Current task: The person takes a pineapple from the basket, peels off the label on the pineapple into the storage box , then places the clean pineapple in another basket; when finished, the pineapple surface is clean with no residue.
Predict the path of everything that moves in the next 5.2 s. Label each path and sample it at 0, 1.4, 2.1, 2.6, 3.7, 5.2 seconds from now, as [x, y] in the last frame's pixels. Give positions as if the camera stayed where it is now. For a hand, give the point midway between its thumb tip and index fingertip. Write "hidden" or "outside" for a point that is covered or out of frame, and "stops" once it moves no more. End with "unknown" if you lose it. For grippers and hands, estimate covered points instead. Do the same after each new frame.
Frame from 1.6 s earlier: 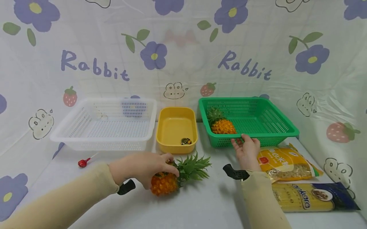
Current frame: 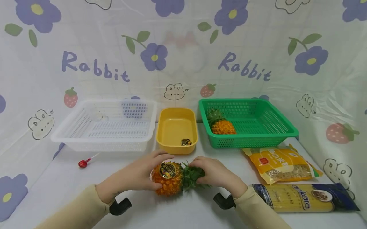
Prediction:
pineapple with green crown: [174, 178] [176, 164] stops
round black and yellow label: [167, 170] [171, 155] [171, 152] [172, 153] [170, 152] [170, 144]
left hand: [173, 166] [171, 158] stops
right hand: [195, 169] [196, 158] [196, 153] [183, 131] [177, 144] [177, 133]

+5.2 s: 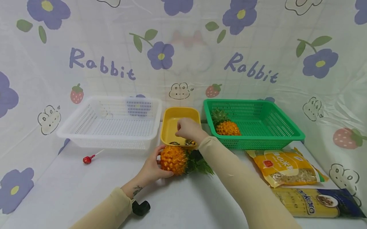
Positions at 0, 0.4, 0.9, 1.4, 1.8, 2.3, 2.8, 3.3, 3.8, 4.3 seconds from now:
pineapple with green crown: [179, 161] [179, 161] [179, 160] [178, 161] [179, 162] [179, 162] [183, 168] [199, 180] [209, 184] [210, 183]
left hand: [175, 155] [174, 154] [170, 153] [134, 138] [126, 134] [119, 133] stops
right hand: [181, 133] [173, 149] [174, 155] [172, 155] [173, 157] [170, 159] [177, 166] [200, 183] [210, 183] [199, 173]

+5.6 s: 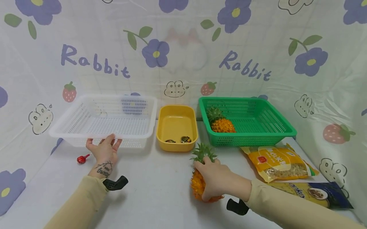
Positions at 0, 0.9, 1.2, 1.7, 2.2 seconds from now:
pineapple with green crown: [206, 181] [234, 111] [248, 102] [251, 115] [246, 120]
right hand: [199, 176] [230, 114] [242, 106] [245, 116] [240, 121]

